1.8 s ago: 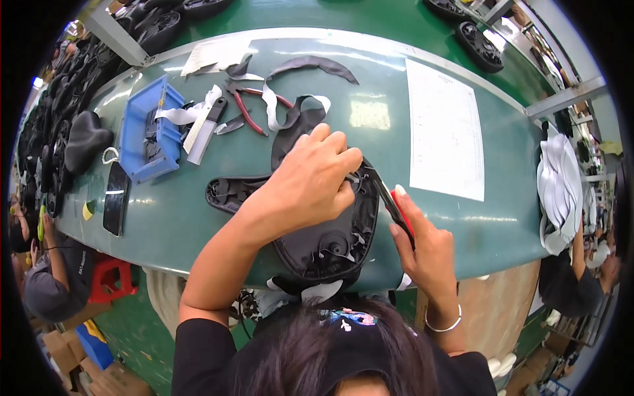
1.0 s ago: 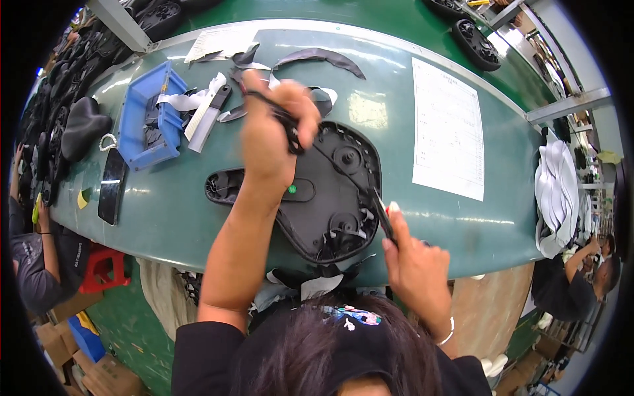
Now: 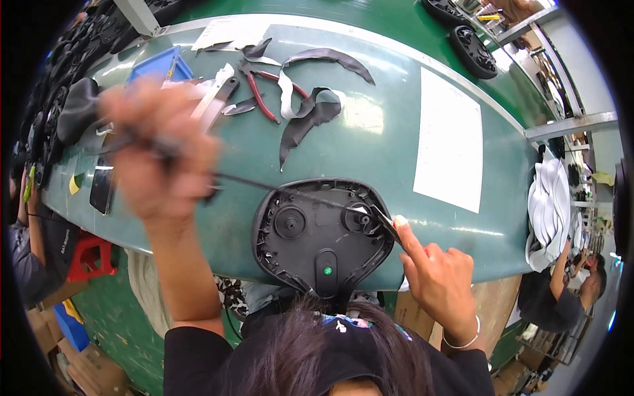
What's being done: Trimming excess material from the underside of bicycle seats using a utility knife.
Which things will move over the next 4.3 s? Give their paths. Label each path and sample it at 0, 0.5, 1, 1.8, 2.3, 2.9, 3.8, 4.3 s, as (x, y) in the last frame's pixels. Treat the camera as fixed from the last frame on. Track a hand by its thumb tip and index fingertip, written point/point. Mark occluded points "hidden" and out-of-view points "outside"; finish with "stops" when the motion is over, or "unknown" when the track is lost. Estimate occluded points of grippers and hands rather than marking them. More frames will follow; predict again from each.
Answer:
red utility knife: (388, 226) (402, 254) (391, 188) (421, 19) (431, 33) (425, 171) (381, 245) (438, 167)
black bicycle seat: (323, 236) (323, 234) (301, 228) outside stops
black bicycle seat: hidden hidden outside outside outside (363, 147) (313, 198) (308, 211)
black bicycle seat: (444, 11) (444, 11) (444, 11) (444, 11) (398, 8) (431, 95) stops
black and white fabric strip: (188, 166) (275, 156) (190, 175) hidden hidden (176, 207) stops
black and white fabric strip: hidden hidden hidden hidden hidden hidden (368, 206) (388, 174)
left hand: (123, 96)/(129, 139) (235, 117)/(226, 152) (201, 209)/(185, 159) outside outside (319, 118)/(312, 112) (297, 150)/(286, 138) (254, 204)/(219, 177)
right hand: (408, 260)/(399, 222) (401, 278)/(416, 238) (369, 215)/(406, 167) (413, 15)/(417, 11) (422, 26)/(423, 25) (413, 183)/(421, 168) (376, 273)/(390, 235) (420, 178)/(431, 151)

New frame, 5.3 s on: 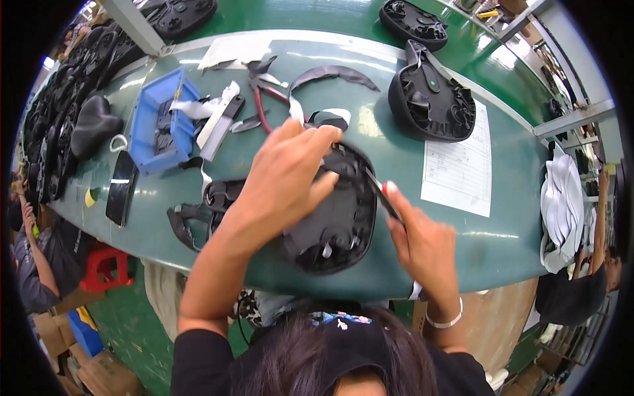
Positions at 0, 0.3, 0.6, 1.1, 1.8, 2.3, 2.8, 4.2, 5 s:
red utility knife: (384, 199) (377, 223) (388, 181) (397, 211) (411, 240) (491, 215) (431, 221) (431, 212) (407, 178)
black bicycle seat: (322, 213) (306, 199) (338, 237) (330, 242) (311, 249) (279, 29) outside hidden hidden
black bicycle seat: (413, 24) (413, 24) (413, 24) (413, 24) (413, 24) (413, 24) (413, 24) (418, 87) (339, 171)
curved dark fabric strip: (335, 72) (335, 72) (335, 72) (335, 72) (335, 72) (335, 72) (335, 227) hidden hidden
black and white fabric strip: (330, 119) (330, 119) (330, 119) (330, 119) (330, 119) (330, 119) (290, 198) hidden hidden
black and white fabric strip: (332, 163) (310, 140) (298, 216) (306, 221) (293, 162) (293, 162) (275, 266) hidden hidden
left hand: (335, 163)/(329, 145) (288, 108)/(287, 128) (269, 194)/(310, 225) (344, 189)/(330, 172) (270, 172)/(245, 140) (232, 50)/(248, 69) (309, 257)/(313, 243) (368, 175)/(348, 175) (320, 121)/(319, 142)
right hand: (395, 223)/(393, 185) (386, 252)/(388, 216) (404, 193)/(375, 176) (421, 230)/(408, 194) (376, 269)/(403, 229) (480, 212)/(492, 194) (419, 225)/(425, 210) (417, 218)/(422, 204) (416, 197)/(395, 169)

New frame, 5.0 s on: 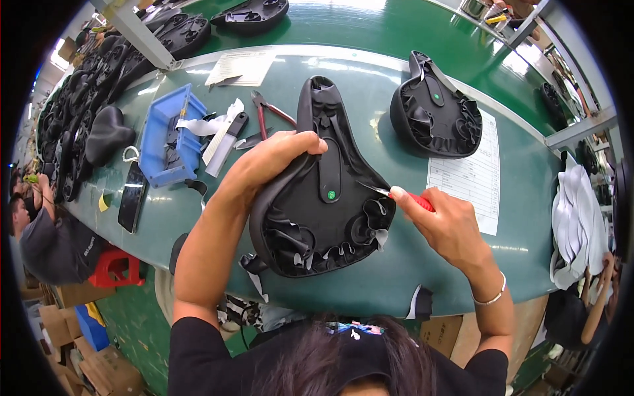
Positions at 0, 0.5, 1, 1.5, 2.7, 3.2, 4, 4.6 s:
red utility knife: (408, 198) (396, 272) (451, 194) (376, 232) (394, 216) (409, 266) (458, 264) (422, 192)
black bicycle seat: (436, 114) (436, 114) (436, 114) (436, 114) (436, 114) (436, 114) (436, 114) (400, 139)
black bicycle seat: (322, 198) (302, 221) (289, 249) (290, 253) (260, 287) (308, 291) (322, 216) outside
black and white fabric strip: hidden (375, 232) (396, 205) (343, 209) (220, 287) (379, 243) (316, 248) (279, 250)
left hand: (318, 142)/(320, 161) (280, 183)/(289, 186) (264, 226)/(232, 200) (350, 212)/(338, 215) (165, 260)/(206, 288) (367, 265)/(369, 250) (293, 162)/(296, 163) (267, 175)/(281, 175)
right hand: (418, 217)/(395, 189) (392, 289)/(403, 255) (430, 207)/(445, 176) (377, 259)/(371, 220) (408, 230)/(378, 211) (417, 280)/(402, 247) (439, 269)/(459, 251) (410, 195)/(411, 184)

